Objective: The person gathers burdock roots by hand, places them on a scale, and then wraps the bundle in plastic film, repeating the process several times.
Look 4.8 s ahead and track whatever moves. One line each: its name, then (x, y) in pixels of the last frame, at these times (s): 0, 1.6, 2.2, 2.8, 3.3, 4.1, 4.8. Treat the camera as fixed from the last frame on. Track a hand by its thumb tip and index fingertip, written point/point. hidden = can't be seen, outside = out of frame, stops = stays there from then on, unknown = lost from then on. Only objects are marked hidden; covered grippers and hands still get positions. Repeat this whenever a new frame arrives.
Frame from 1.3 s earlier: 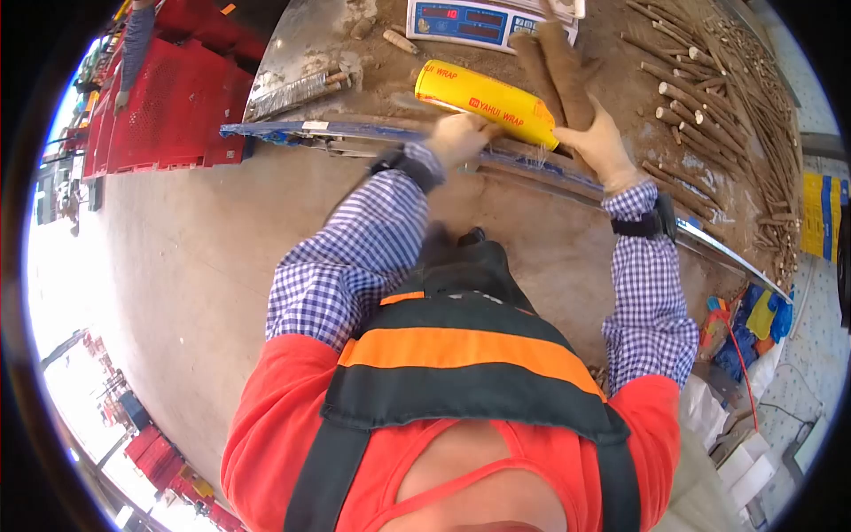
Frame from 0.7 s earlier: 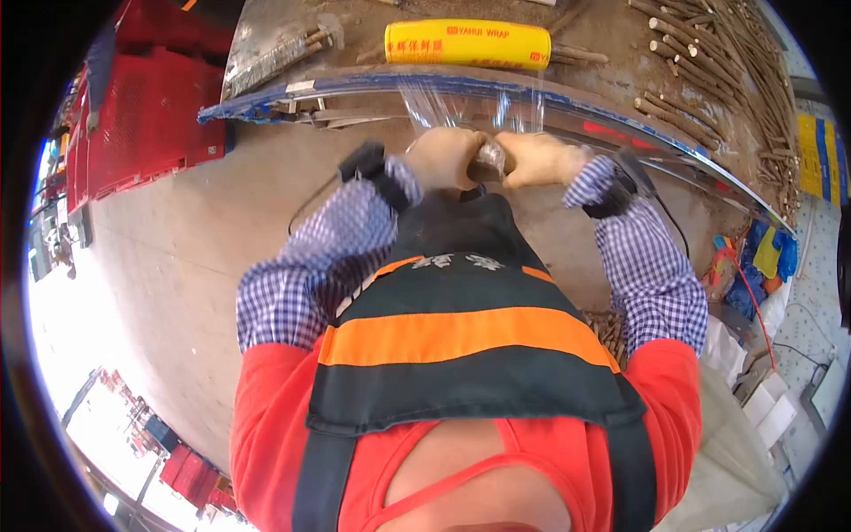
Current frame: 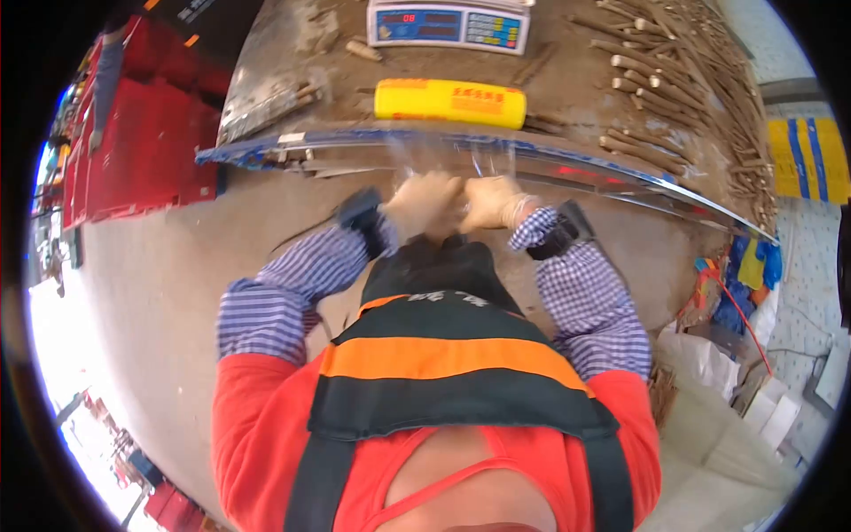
bundle of burdock roots: (460, 206) (272, 75) hidden hidden hidden hidden hidden
bundle of burdock roots: hidden hidden (639, 174) (618, 133) outside outside (458, 4)
left hand: (438, 208)/(445, 170) (260, 91)/(265, 60) (635, 157)/(652, 126) (653, 131)/(641, 118) outside outside outside
right hand: (461, 241)/(472, 207) (463, 97)/(474, 73) (681, 175)/(702, 179) (667, 113)/(657, 116) outside outside outside/(473, 8)

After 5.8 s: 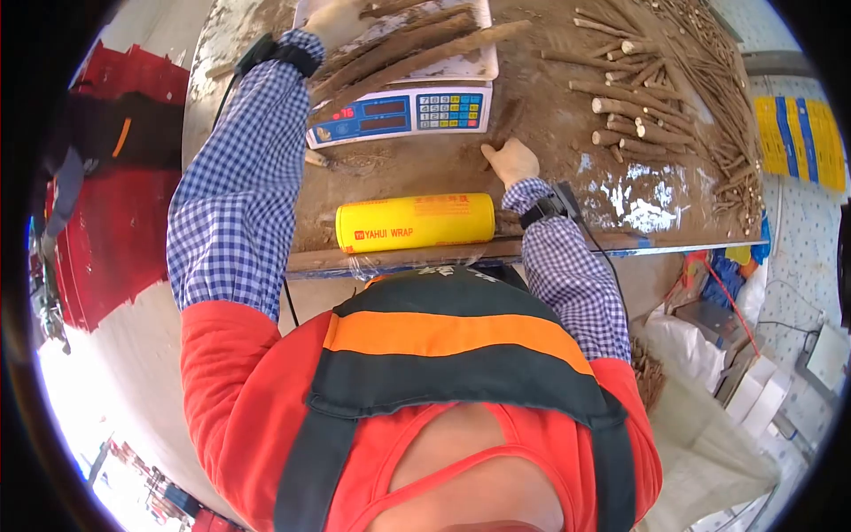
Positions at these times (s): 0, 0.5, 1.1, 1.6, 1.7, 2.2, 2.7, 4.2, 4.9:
bundle of burdock roots: (406, 56) (397, 54) (390, 62) (370, 61) (365, 50) (421, 132) (393, 295) (456, 288) (477, 327)
long thin burdock root: (388, 8) (406, 136) (515, 153) (500, 154) stops
left hand: (375, 28)/(360, 25) (356, 173)/(355, 156) (492, 173)/(492, 150) (350, 235)/(330, 235) (349, 239)/(334, 253) (390, 233)/(374, 240) (424, 345)/(419, 327) (432, 326)/(425, 302) (409, 279)/(430, 264)
right hand: (487, 145)/(509, 152) (500, 15)/outside (476, 54)/(451, 17) (421, 47)/(394, 21) (419, 42)/(398, 15) (478, 202)/(484, 151) (423, 318)/(423, 300) (435, 314)/(435, 307) (490, 341)/(487, 325)

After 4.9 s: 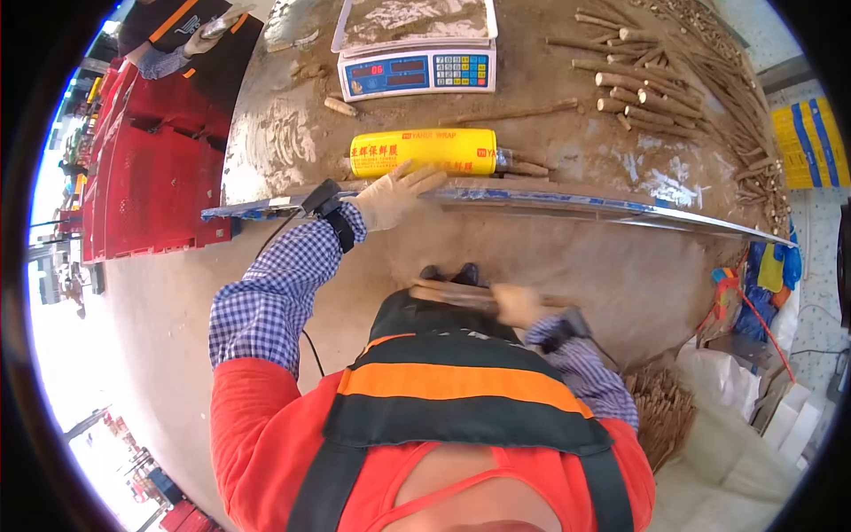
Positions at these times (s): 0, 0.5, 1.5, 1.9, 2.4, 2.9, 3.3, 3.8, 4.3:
bundle of burdock roots: (485, 298) (571, 212) outside (433, 21) (285, 96) hidden hidden hidden hidden
bundle of burdock roots: hidden hidden hidden hidden hidden (646, 123) (670, 133) (658, 157) (660, 158)
left hand: (413, 211)/(435, 199) (443, 76)/(466, 65) (318, 57)/(319, 41) (428, 30)/(445, 4) (261, 127)/(261, 111) (505, 66)/(506, 59) (666, 131)/(659, 107) (656, 146)/(645, 132) (678, 153)/(670, 159)
right hand: (498, 312)/(496, 295) (591, 268)/(603, 238) outside (613, 131)/(625, 123) (603, 189)/(614, 181) (659, 106)/(658, 126) (678, 138)/(670, 145) (666, 173)/(667, 162) (659, 184)/(658, 166)

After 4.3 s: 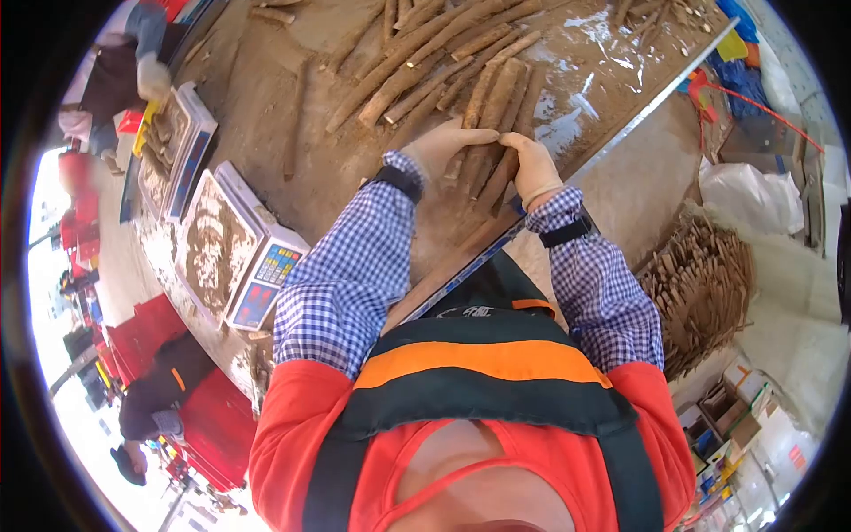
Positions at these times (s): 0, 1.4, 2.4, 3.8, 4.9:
bundle of burdock roots: (495, 126) (211, 277) (212, 275) (292, 370) (373, 398)
short burdock root: hidden (425, 126) (412, 172) stops
left hand: (496, 134)/(500, 129) (195, 314)/(182, 300) (182, 282)/(197, 269) (342, 351)/(343, 342) (386, 410)/(371, 394)
right hand: (517, 154)/(500, 137) (420, 171)/(432, 153) (201, 271)/(214, 248) (333, 377)/(303, 350) (391, 403)/(381, 386)

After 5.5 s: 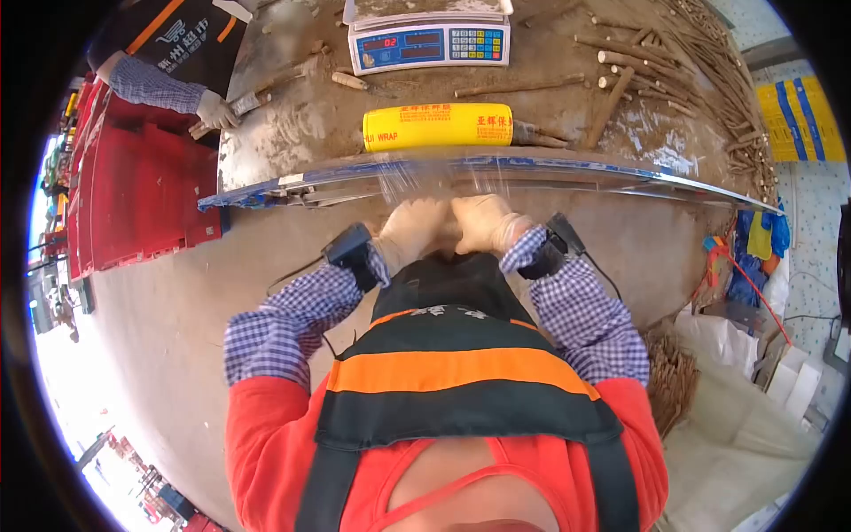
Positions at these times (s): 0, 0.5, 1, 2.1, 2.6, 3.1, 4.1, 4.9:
long thin burdock root: (519, 88) (519, 88) (519, 88) (275, 97) (309, 123) (378, 69) (311, 102) (500, 40)
bundle of burdock roots: (448, 226) (433, 213) (462, 165) (199, 52) hidden hidden hidden hidden
small wooden-handled knife: (348, 80) (348, 80) (348, 80) (355, 84) (351, 80) (419, 42) (370, 75) hidden
left hand: (445, 251)/(448, 219) (431, 192)/(459, 165) (446, 207)/(443, 145) (230, 48)/(249, 46) (285, 67)/(303, 79) (362, 37)/(375, 58) (327, 41)/(340, 38) (653, 72)/(644, 55)
right hand: (459, 245)/(456, 230) (456, 239)/(447, 221) (494, 121)/(483, 112) (357, 97)/(346, 82) (347, 84)/(361, 80) (414, 64)/(403, 29) (367, 73)/(379, 70) (626, 90)/(629, 99)

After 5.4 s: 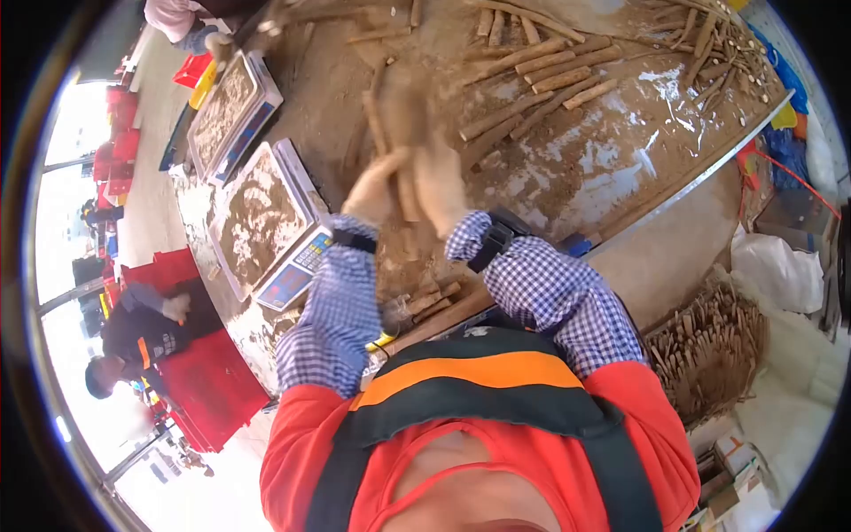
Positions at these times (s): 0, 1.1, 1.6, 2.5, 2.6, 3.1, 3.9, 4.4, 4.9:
long thin burdock root: (383, 149) (255, 253) (255, 253) (255, 253) (255, 253) (253, 251) (357, 152) (405, 149) (405, 149)
bundle of burdock roots: (410, 140) (239, 258) (239, 258) (243, 242) (240, 239) (240, 244) (240, 244) (237, 239) (283, 325)
single burdock root: hidden hidden hidden (494, 141) (477, 144) (334, 134) (228, 279) hidden hidden
left hand: (397, 149)/(410, 148) (224, 259)/(212, 242) (206, 266)/(204, 252) (248, 246)/(233, 231) (247, 244)/(234, 232) (242, 260)/(241, 261) (283, 304)/(271, 286) (236, 237)/(240, 233) (301, 333)/(281, 325)
right hand: (416, 150)/(423, 133) (273, 214)/(281, 192) (249, 232)/(253, 204) (490, 134)/(495, 120) (444, 124)/(447, 107) (314, 158)/(331, 143) (320, 217)/(329, 205) (242, 244)/(258, 227) (305, 346)/(301, 317)

